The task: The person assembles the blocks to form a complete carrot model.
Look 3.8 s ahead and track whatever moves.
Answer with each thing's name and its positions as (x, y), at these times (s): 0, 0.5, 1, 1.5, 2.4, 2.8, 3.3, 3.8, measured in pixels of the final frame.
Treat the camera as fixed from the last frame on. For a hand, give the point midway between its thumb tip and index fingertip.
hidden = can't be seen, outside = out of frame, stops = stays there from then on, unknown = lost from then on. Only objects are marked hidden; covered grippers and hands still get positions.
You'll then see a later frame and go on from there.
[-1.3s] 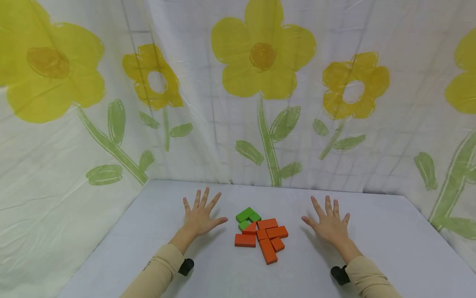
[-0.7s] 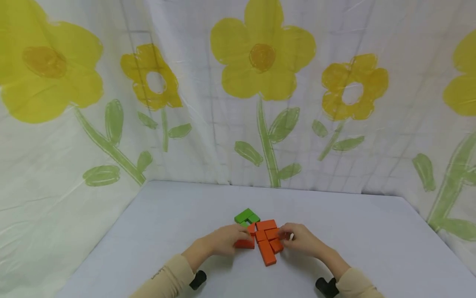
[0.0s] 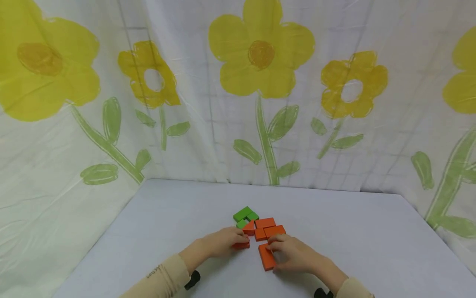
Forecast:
orange rectangular block: (241, 244) (242, 248) (252, 265) stops
orange rectangular block: (267, 257) (268, 261) (273, 268) (267, 268) stops
orange rectangular block: (274, 231) (274, 231) (274, 231) (274, 231) (273, 231) (276, 228) (280, 259) (277, 270)
left hand: (238, 246) (241, 250) (251, 266) (248, 262) stops
right hand: (267, 260) (264, 263) (267, 271) (261, 271) (271, 232) (274, 231) (277, 259) (273, 273)

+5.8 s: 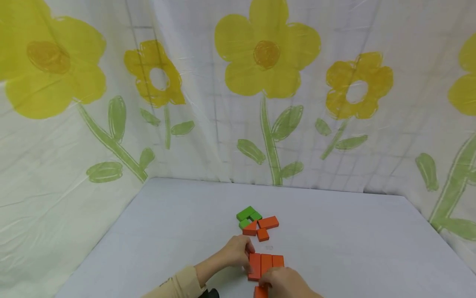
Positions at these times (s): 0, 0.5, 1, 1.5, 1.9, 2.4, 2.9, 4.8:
orange square block: (263, 234) (263, 234) (263, 234) (268, 238) (278, 236) (277, 292) (273, 289) (272, 289)

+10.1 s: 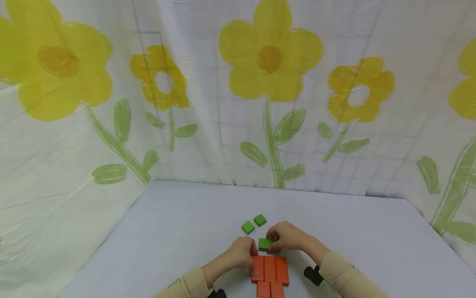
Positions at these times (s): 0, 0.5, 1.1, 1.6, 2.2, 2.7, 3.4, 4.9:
green square block: (260, 220) (260, 220) (260, 220) (260, 220) (265, 223) (259, 236) (256, 240) (256, 239)
green square block: (248, 227) (248, 227) (248, 227) (248, 227) (248, 227) (248, 227) (248, 227) (281, 241)
right hand: (265, 246) (264, 249) (264, 248) (258, 220) (263, 224) (257, 236) (254, 239) (279, 242)

